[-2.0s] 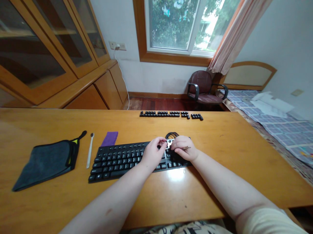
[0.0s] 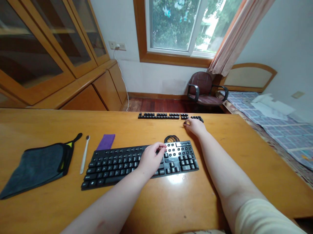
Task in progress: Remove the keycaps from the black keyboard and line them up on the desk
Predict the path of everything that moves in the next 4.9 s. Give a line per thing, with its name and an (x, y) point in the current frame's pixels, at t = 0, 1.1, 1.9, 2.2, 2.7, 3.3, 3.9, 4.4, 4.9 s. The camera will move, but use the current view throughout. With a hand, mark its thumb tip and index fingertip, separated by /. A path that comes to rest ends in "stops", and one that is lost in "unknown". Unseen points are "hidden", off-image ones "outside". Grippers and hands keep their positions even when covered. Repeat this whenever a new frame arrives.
right hand: (185, 124)/(186, 123) (187, 121)/(187, 121) (191, 121)/(191, 120) (190, 120)/(191, 121) (190, 120)/(190, 119) (187, 122)/(188, 118) (187, 122)/(189, 118) (187, 122)/(189, 117) (188, 122)/(188, 122)

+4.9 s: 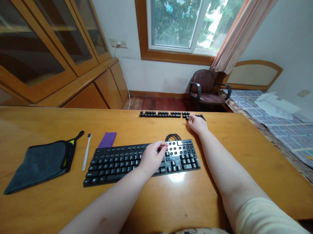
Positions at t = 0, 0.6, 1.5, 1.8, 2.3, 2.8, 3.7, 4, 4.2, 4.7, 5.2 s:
wire keycap puller: (189, 120) (192, 119) (188, 121) (188, 120) (186, 121) (191, 123) (172, 143) (172, 145) (172, 145) (170, 146) (170, 148)
right hand: (190, 120)/(189, 120) (192, 120)/(191, 118) (186, 121)/(187, 116) (188, 120)/(190, 116) (185, 122)/(187, 116) (191, 118)/(182, 122) (167, 141)/(169, 148) (164, 149)/(166, 150) (163, 151)/(166, 150) (163, 156)/(165, 152) (165, 157)/(167, 154)

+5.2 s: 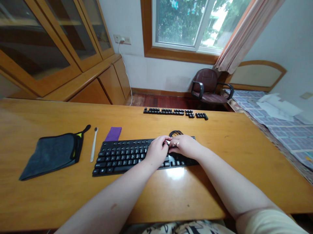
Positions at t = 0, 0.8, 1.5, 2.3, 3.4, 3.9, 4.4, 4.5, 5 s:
wire keycap puller: (174, 143) (177, 145) (185, 135) (180, 137) (174, 144) (188, 117) stops
black keycap: hidden hidden (172, 145) (169, 144) (170, 139) (187, 115) (186, 120) stops
left hand: (165, 144)/(171, 141) (175, 153)/(175, 140) (174, 148)/(173, 140) (172, 145)/(173, 141) (167, 140)/(169, 136) stops
right hand: (169, 151)/(170, 149) (169, 148)/(171, 148) (179, 134)/(176, 140) (173, 141)/(171, 143) (170, 145)/(168, 138) (186, 120)/(186, 118) stops

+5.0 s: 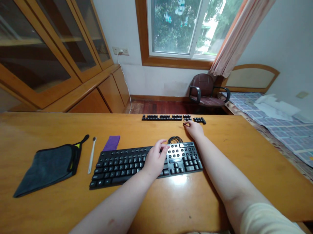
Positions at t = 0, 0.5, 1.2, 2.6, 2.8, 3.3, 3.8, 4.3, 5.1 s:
right hand: (185, 125)/(185, 124) (186, 123)/(186, 122) (186, 123)/(187, 122) (185, 124)/(186, 123) (186, 124)/(187, 123) (187, 123)/(191, 117) (183, 124)/(185, 119) stops

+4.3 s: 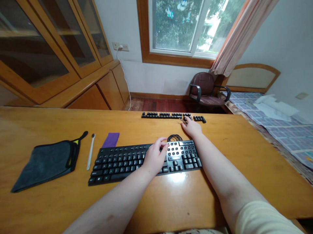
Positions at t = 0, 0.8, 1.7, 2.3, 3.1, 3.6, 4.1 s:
black keyboard: (146, 162) (146, 162) (146, 162) (146, 162) (146, 162) (146, 162) (161, 159)
wire keycap puller: (184, 122) (184, 122) (184, 121) (194, 118) (179, 155) (178, 157) (189, 149)
left hand: (167, 146)/(167, 140) (166, 145)/(167, 140) (167, 145)/(167, 140) (166, 146)/(167, 140) (160, 142)/(161, 144) (159, 142)/(161, 144) (174, 156)/(173, 146)
right hand: (182, 123)/(185, 117) (181, 123)/(185, 117) (181, 122)/(185, 116) (192, 118)/(191, 119) (177, 157)/(175, 156) (179, 160)/(175, 157) (193, 153)/(191, 152)

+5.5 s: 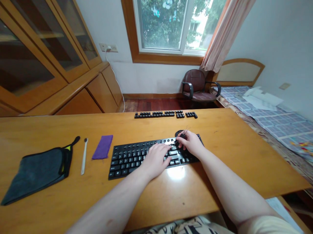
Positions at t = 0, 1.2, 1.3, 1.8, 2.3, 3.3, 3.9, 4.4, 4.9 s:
right hand: (176, 138)/(179, 138) (173, 145)/(174, 146) (174, 143)/(176, 145) (174, 143)/(175, 143) (174, 140)/(175, 142) (176, 139)/(176, 143) (176, 139)/(176, 142) (176, 139)/(177, 143) (178, 137)/(178, 140)

